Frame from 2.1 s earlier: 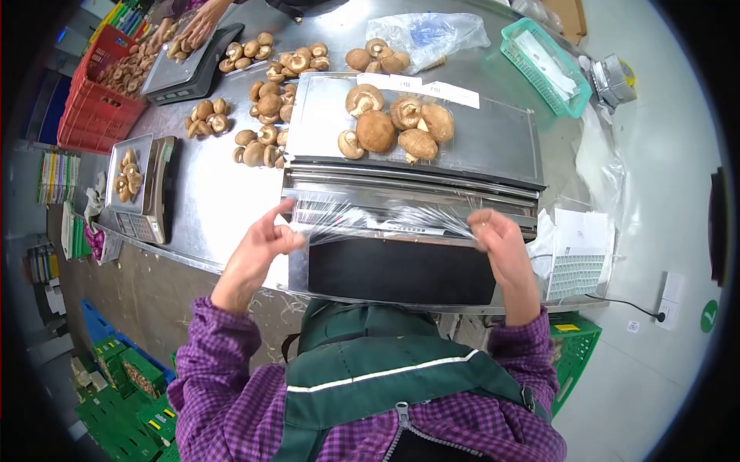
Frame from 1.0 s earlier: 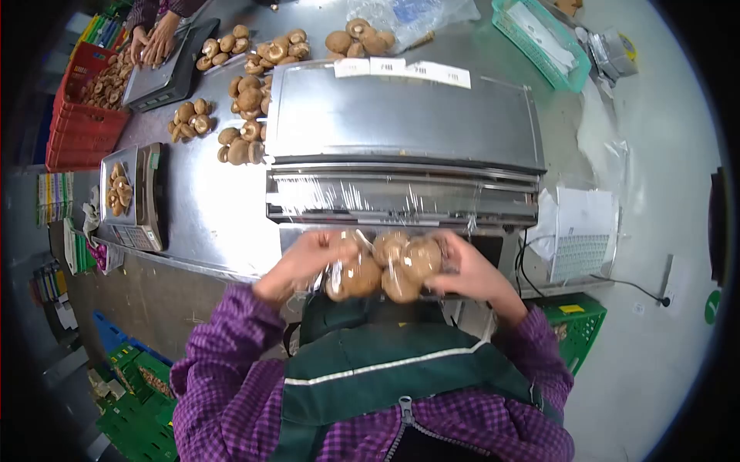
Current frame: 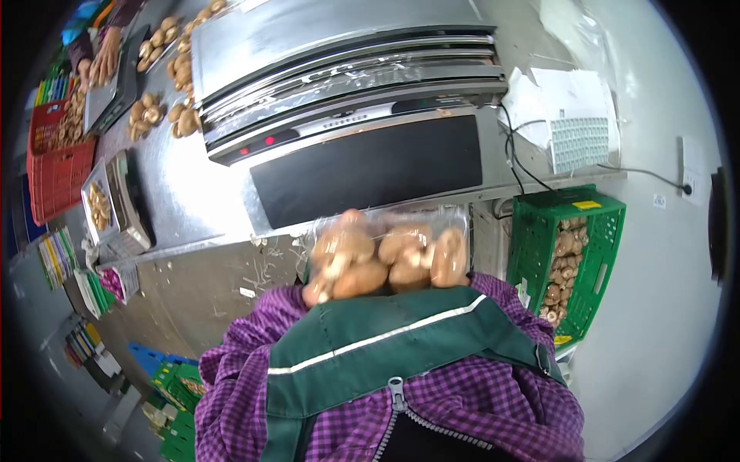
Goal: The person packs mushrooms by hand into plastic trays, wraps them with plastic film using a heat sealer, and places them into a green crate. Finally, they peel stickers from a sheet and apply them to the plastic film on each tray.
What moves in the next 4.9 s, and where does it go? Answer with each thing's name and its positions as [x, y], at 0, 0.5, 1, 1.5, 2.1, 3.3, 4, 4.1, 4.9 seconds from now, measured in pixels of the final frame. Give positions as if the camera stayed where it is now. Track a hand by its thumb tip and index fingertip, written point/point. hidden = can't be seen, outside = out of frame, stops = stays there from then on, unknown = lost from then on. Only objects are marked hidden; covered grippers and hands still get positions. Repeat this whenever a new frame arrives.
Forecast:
clear tray of mushrooms: [387, 256] [464, 236] [566, 286] hidden hidden hidden hidden hidden hidden
clear tray of mushrooms: [184, 117] [184, 117] [184, 117] [184, 117] [184, 117] [185, 93] [287, 27] [287, 27] [299, 55]
clear plastic film: [341, 88] [341, 88] [341, 88] [341, 88] [341, 88] [341, 88] [328, 98] stops
left hand: [367, 235]/[375, 226] [419, 213]/[421, 205] [513, 254]/[513, 238] [486, 233]/[486, 218] [165, 158]/[163, 155] [149, 137]/[150, 127] [226, 118]/[214, 107] [219, 136]/[207, 119] [222, 41]/[250, 59]
right hand: [410, 224]/[375, 226] [557, 231]/[533, 199] [574, 300]/[575, 294] [545, 279]/[546, 281] [282, 5]/[276, 0] [215, 42]/[222, 51] [389, 59]/[400, 55] [395, 60]/[397, 59] [318, 19]/[332, 8]

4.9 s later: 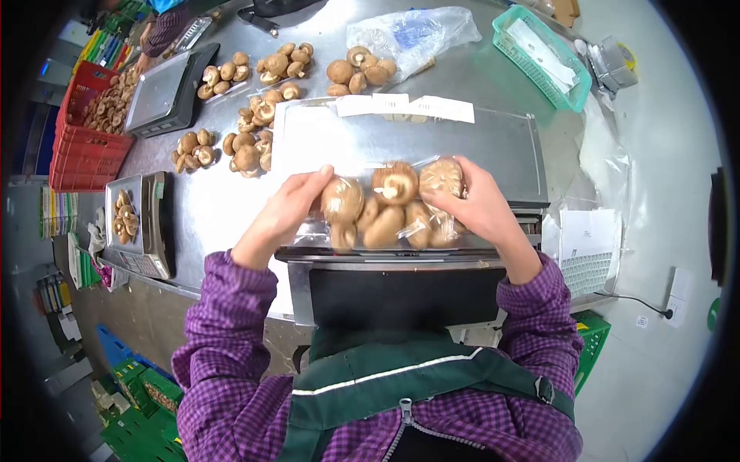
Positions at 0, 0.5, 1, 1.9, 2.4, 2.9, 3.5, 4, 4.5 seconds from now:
clear tray of mushrooms: [393, 206] [392, 321] [392, 341] [504, 353] [509, 400] hidden hidden hidden hidden
clear tray of mushrooms: [247, 151] [247, 151] [247, 151] [247, 151] [247, 151] [247, 151] [247, 151] [244, 197] [254, 173]
left hand: [327, 165]/[345, 188] [343, 305]/[350, 320] [366, 344]/[371, 336] [473, 373]/[475, 351] [483, 363]/[481, 352] [448, 339]/[445, 325] [229, 175]/[222, 165] [226, 230]/[222, 221] [218, 221]/[213, 202]
right hand: [429, 195]/[435, 170] [436, 321]/[442, 312] [425, 344]/[422, 336] [527, 377]/[527, 359] [522, 404]/[521, 400] [534, 391]/[537, 389] [340, 144]/[336, 134] [262, 166]/[268, 170] [291, 134]/[299, 134]

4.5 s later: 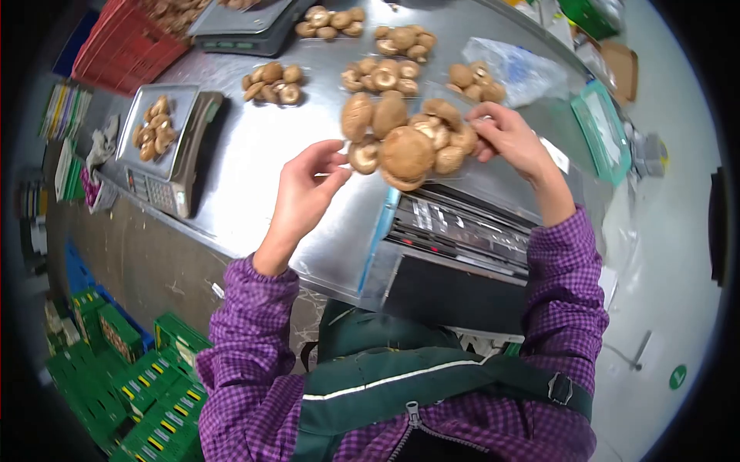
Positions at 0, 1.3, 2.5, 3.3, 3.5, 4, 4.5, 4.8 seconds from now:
clear tray of mushrooms: [407, 139] [517, 178] [480, 307] [436, 337] [430, 337] [462, 366] [519, 417] [465, 427]
clear plastic film: [462, 228] [462, 224] [470, 263] [478, 234] stops
left hand: [347, 173]/[343, 148] [438, 234]/[424, 198] [472, 296]/[463, 278] [380, 313]/[379, 324] [414, 331]/[416, 335] [474, 345]/[466, 326] [529, 400]/[535, 384] [514, 389]/[515, 380]
right hand: [472, 124]/[466, 125] [549, 249]/[549, 244] [520, 304]/[511, 286] [496, 337]/[491, 335] [469, 346]/[461, 332] [469, 388]/[478, 364] [516, 431]/[517, 427] [473, 435]/[471, 437]

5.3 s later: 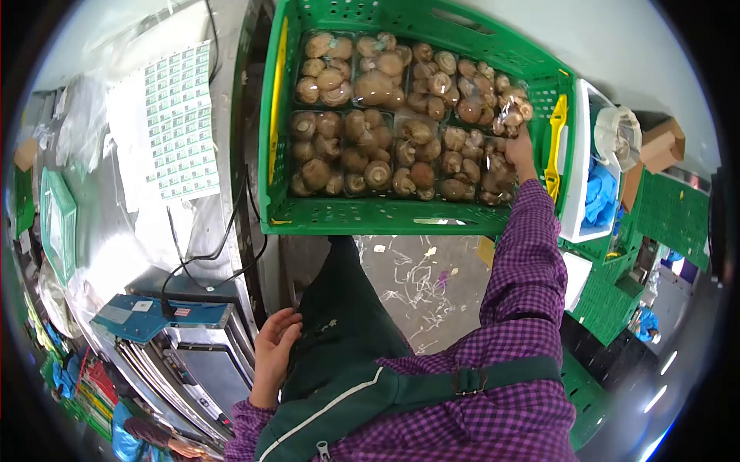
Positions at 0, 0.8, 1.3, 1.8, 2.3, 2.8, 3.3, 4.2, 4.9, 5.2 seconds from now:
clear tray of mushrooms: [185, 415] [185, 415] [185, 415] [184, 413] [166, 430] [165, 426] [165, 426] [223, 432] [282, 402] [268, 454]
clear plastic film: [200, 385] [200, 385] [200, 385] [200, 385] [200, 385] [200, 385] [194, 437] [210, 382] [197, 373] [197, 373]
left hand: [296, 328]/[290, 311] [211, 444]/[208, 440] [201, 417]/[199, 415] [202, 421]/[199, 419] [187, 440]/[182, 435] [217, 444]/[215, 444] outside [223, 434]/[234, 424] [285, 408]/[293, 406] [253, 451]/[251, 443]
right hand: [509, 136]/[522, 120] [99, 355]/[93, 343] [164, 411]/[163, 407] [166, 401]/[167, 397] [140, 410]/[138, 402] [156, 394]/[150, 386] [152, 461]/[156, 458] [207, 420]/[203, 406] [265, 377]/[264, 369] [260, 439]/[257, 431]

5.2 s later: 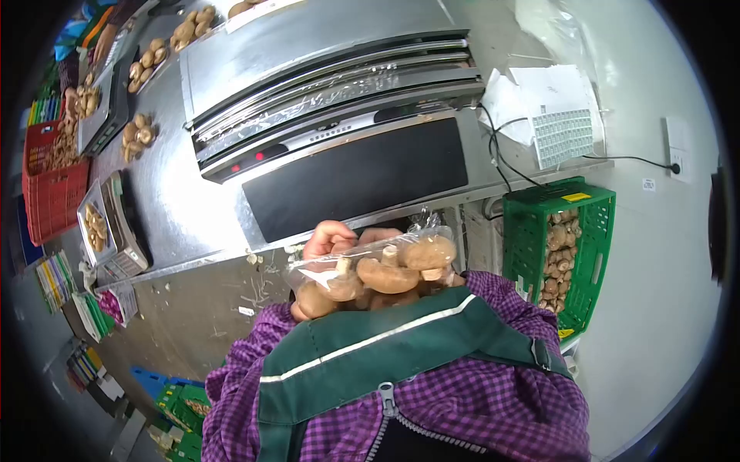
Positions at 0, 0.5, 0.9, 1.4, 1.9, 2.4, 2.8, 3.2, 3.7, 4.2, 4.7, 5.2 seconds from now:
clear tray of mushrooms: [372, 271] [457, 187] [507, 58] hidden hidden hidden [497, 54] stops
clear tray of mushrooms: [138, 136] [138, 136] [138, 136] [138, 136] [125, 128] [261, 40] [264, 37] [264, 37] [273, 53] [329, 196] [352, 243] [367, 271]
clear plastic film: [324, 99] [324, 99] [324, 99] [324, 99] [324, 99] [324, 99] [308, 106] [283, 95] [307, 104] [318, 111] stops
left hand: [348, 244]/[352, 232] [389, 177]/[405, 165] [189, 153]/[190, 142] [125, 168]/[123, 166] [115, 159]/[116, 152] [217, 80]/[216, 68] [217, 134]/[210, 121] [119, 147]/[138, 145] [218, 50]/[236, 66] [268, 180]/[294, 197] [298, 245]/[310, 247] [314, 261]/[323, 242]
right hand: [386, 249]/[361, 234] [512, 180]/[503, 150] [523, 49]/[517, 53] [138, 92]/[146, 90] [141, 97]/[150, 93] [318, 14]/[325, 18] [360, 66]/[371, 62] outside [302, 20]/[316, 8] [368, 178]/[362, 167] [411, 213]/[409, 213] [359, 262]/[353, 259]

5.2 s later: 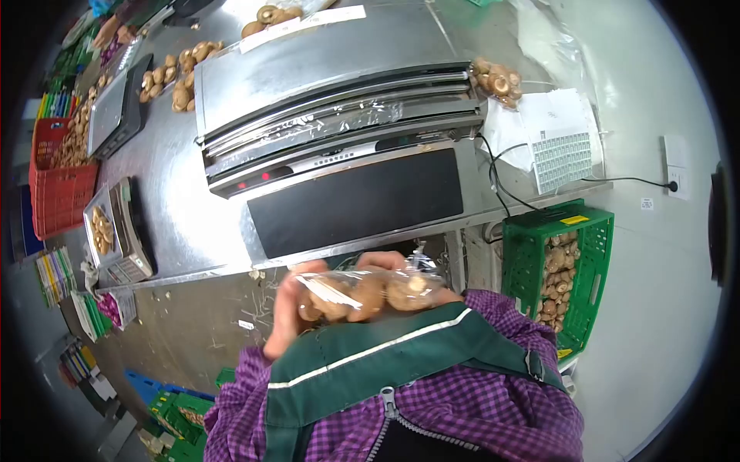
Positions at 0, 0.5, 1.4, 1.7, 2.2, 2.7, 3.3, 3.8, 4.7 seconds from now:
clear tray of mushrooms: [368, 292] [492, 93] hidden hidden hidden [469, 29] stops
clear tray of mushrooms: [184, 94] [184, 94] [184, 94] [174, 118] [143, 151] [272, 63] [287, 65] [287, 65] [343, 237]
clear plastic film: [330, 125] [330, 125] [330, 125] [330, 125] [330, 125] [330, 125] [313, 138] [280, 45] [324, 132]
left hand: [319, 281]/[328, 264] [401, 155]/[393, 121] [168, 100]/[168, 98] [169, 139]/[169, 134] [144, 185]/[142, 177] [227, 101]/[226, 88] [217, 170]/[215, 158] [216, 42]/[223, 44] [286, 238]/[300, 252]
right hand: [361, 283]/[355, 280] [540, 108]/[528, 94] outside [193, 80]/[198, 81] [168, 114]/[172, 114] [324, 41]/[324, 41] [380, 103]/[381, 101] outside [388, 213]/[391, 215]

